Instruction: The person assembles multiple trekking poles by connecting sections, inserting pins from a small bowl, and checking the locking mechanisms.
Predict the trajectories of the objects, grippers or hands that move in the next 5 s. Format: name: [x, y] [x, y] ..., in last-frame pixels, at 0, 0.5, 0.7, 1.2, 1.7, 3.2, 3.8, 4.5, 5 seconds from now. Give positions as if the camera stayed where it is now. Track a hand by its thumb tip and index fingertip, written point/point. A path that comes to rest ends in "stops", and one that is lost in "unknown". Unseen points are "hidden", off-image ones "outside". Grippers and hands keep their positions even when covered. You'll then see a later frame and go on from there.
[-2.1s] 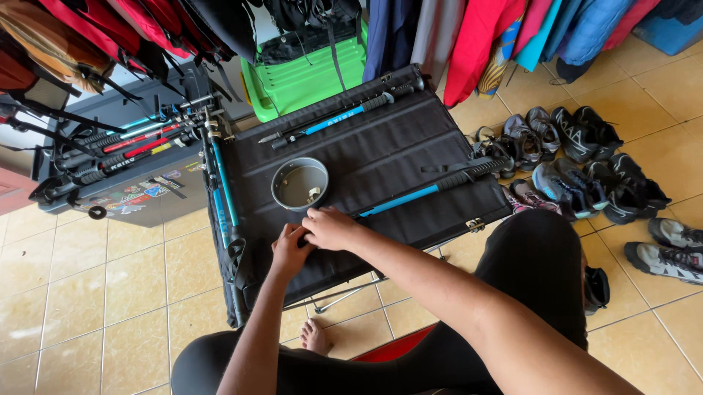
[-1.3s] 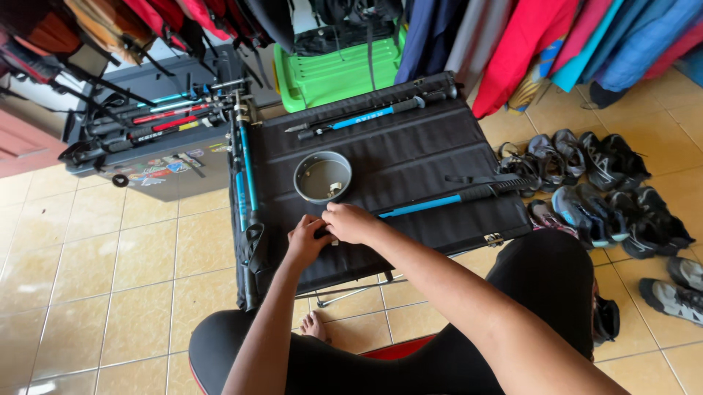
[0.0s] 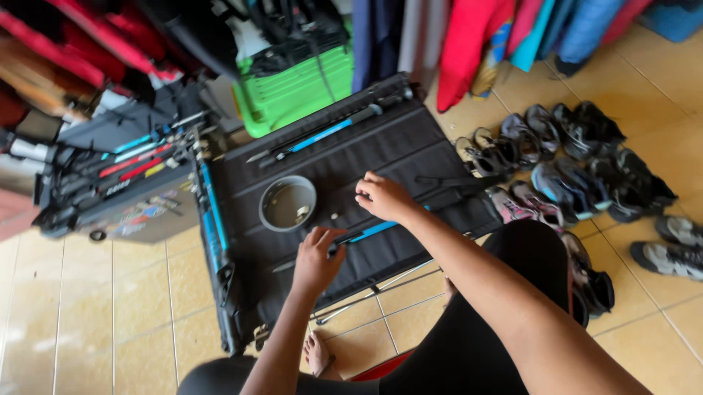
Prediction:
thin black pole section: hidden [440, 165] [440, 165] [440, 165] [423, 170] [380, 114] [325, 137] [327, 146] [323, 147]
left hand: [342, 249]/[345, 233] [461, 178]/[468, 165] [469, 166]/[475, 155] [475, 144]/[480, 136] [468, 135]/[476, 131] [332, 129]/[336, 116] [273, 163]/[272, 157] [278, 172]/[276, 163] [275, 173]/[272, 166]
right hand: [360, 199]/[361, 195] [482, 140]/[484, 127] [485, 149]/[485, 136] [449, 167]/[445, 161] [445, 197]/[440, 185] [436, 112]/[428, 102] [380, 118]/[375, 113] stops

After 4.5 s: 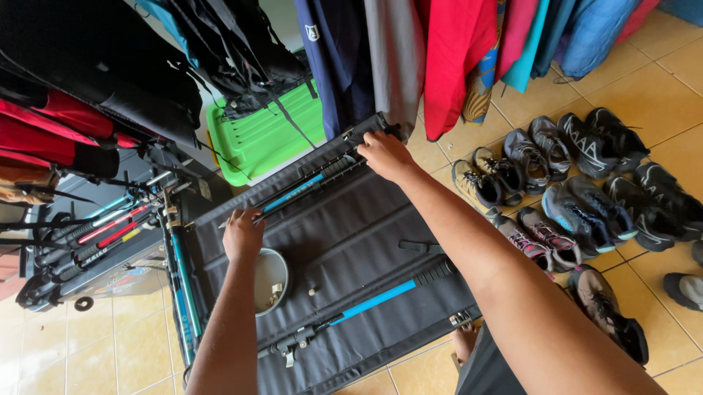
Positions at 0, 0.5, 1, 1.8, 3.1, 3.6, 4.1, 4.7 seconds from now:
yellow trekking pole: [410, 157] [410, 157] [410, 157] [410, 157] hidden [396, 180] [409, 157] [446, 165]
left hand: [262, 223]/[259, 214] [260, 224]/[255, 217] [336, 203]/[336, 198] [455, 165]/[454, 158] [438, 180]/[443, 176] [442, 178]/[442, 177] [441, 171]/[439, 170] [452, 181]/[448, 181]
right hand: [369, 161]/[364, 152] [367, 158]/[362, 156] [402, 144]/[404, 143] [421, 168]/[412, 152] [392, 178]/[387, 174] [402, 189]/[402, 183] [416, 155]/[426, 161] [503, 182]/[499, 178]

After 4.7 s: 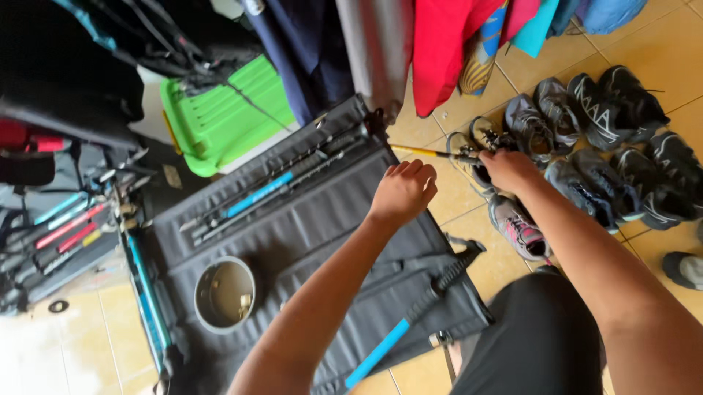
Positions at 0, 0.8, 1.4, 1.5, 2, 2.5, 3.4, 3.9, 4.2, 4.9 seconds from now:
yellow trekking pole: [428, 153] [476, 192] [582, 188] [612, 164] [425, 222] [337, 252] [283, 238] [300, 261] [331, 213] [326, 201]
left hand: [432, 181]/[428, 181] [396, 298]/[408, 275] [396, 295]/[393, 260] [387, 291]/[379, 257] [291, 254]/[277, 228] [251, 296]/[241, 279] [214, 281]/[207, 266] [227, 297]/[217, 286] [281, 299]/[287, 288] [267, 303]/[270, 291]
right hand: [491, 167]/[487, 162] [565, 231]/[568, 223] outside outside [585, 232]/[573, 208] [491, 189]/[486, 160] [364, 202]/[346, 175] [348, 237]/[338, 228] [369, 198]/[357, 196] [361, 188]/[351, 186]

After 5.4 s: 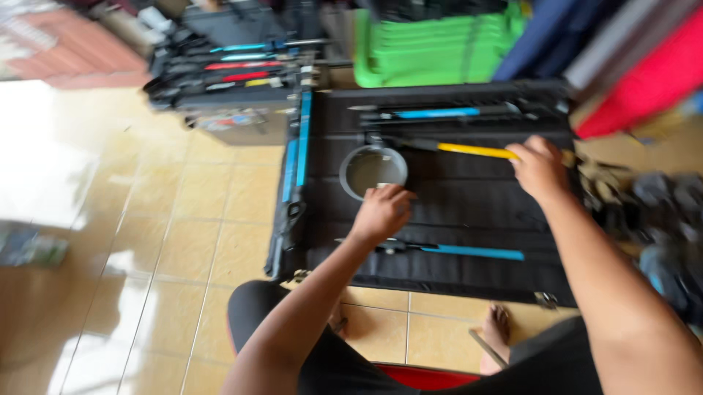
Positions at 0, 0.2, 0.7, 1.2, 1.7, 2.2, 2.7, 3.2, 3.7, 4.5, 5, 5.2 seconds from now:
yellow trekking pole: [485, 151] [488, 150] [489, 151] [489, 151] [489, 151] [489, 151] [489, 151] [489, 151] [489, 151] [498, 151] [484, 169] [485, 161]
small grey metal bowl: [372, 172] [372, 172] [375, 173] [348, 180] [345, 182] [344, 183] [347, 183] [347, 184] [351, 185] [346, 163] [344, 151] [345, 154]
left hand: [407, 211]/[412, 199] [389, 188]/[388, 178] [376, 182]/[374, 179] [347, 182]/[350, 184] [347, 180]/[349, 180] [344, 179]/[348, 178] [343, 178]/[347, 176] [348, 183]/[353, 186] [325, 179]/[324, 174] [322, 175]/[320, 174] [335, 169]/[319, 161] [338, 171]/[326, 164]
right hand: [514, 160]/[508, 149] [511, 159]/[509, 143] [401, 179]/[403, 167] [380, 171]/[377, 160] [366, 169]/[366, 149] [371, 164]/[373, 150] [370, 187]/[373, 171] [363, 202]/[371, 191] [374, 185]/[385, 174] [444, 148]/[437, 137] [435, 180]/[425, 172] [438, 172]/[427, 163]

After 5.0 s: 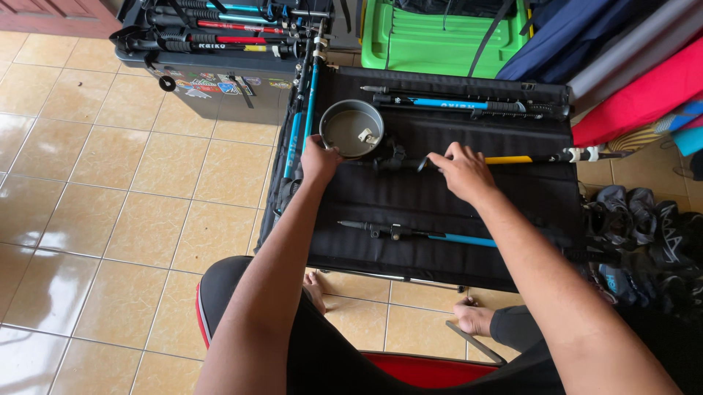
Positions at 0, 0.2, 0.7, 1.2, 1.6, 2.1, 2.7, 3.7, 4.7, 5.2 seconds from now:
yellow trekking pole: [494, 160] [497, 152] [477, 112] [348, 124] [293, 126] [309, 136] [325, 138] [323, 133] [326, 140] [326, 140]
blue trekking pole: [478, 241] [478, 241] [478, 241] [478, 241] [478, 241] [478, 241] [478, 241] [478, 241] [525, 235] [525, 234]
small grey metal bowl: [351, 129] [355, 131] [403, 146] stops
left hand: [336, 149]/[319, 139] [340, 150]/[326, 142] [353, 157]/[362, 149] [306, 155]/[298, 158] [306, 151]/[307, 143] [313, 148]/[317, 147] [317, 165]/[309, 162] [328, 180]/[320, 155] [393, 223]/[401, 208] [403, 231]/[406, 212]
right hand: [440, 170]/[430, 160] [444, 161]/[434, 151] [427, 139]/[408, 133] [332, 175]/[318, 183] [308, 185]/[296, 197] [321, 180]/[307, 186] [321, 170]/[329, 160] [351, 167]/[342, 154] [481, 227]/[472, 217] [410, 230]/[419, 225]

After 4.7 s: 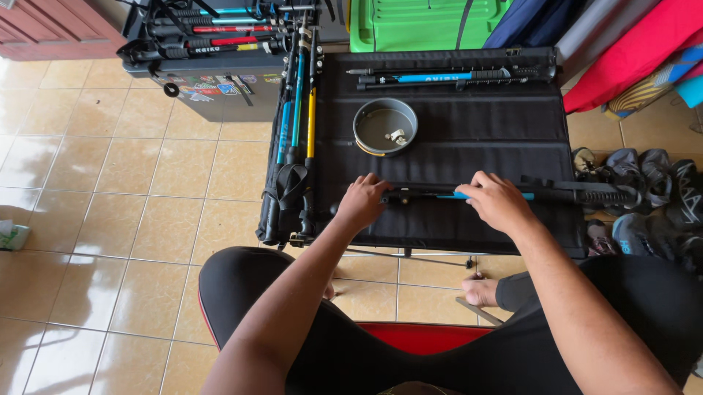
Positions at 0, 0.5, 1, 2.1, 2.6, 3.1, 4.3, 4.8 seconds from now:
blue trekking pole: [483, 195] [479, 192] [469, 203] [490, 187] [490, 194] [483, 192] [465, 191] [458, 196]
white plastic lock lever: [532, 228] [532, 228] [532, 228] [532, 228] [471, 191] [411, 155] [380, 142] [380, 142]
left hand: [382, 205]/[389, 190] [392, 212]/[394, 194] [397, 209]/[400, 193] [406, 206]/[406, 197] [400, 207]/[402, 193] [400, 212]/[400, 192] [402, 208]/[406, 193] [401, 213]/[408, 192]
right hand: [469, 202]/[460, 192] [398, 210]/[406, 204] [402, 209]/[409, 210] [415, 211]/[420, 207] [520, 220]/[523, 221] [410, 151]/[410, 147] [400, 215]/[419, 218] [405, 206]/[416, 212]

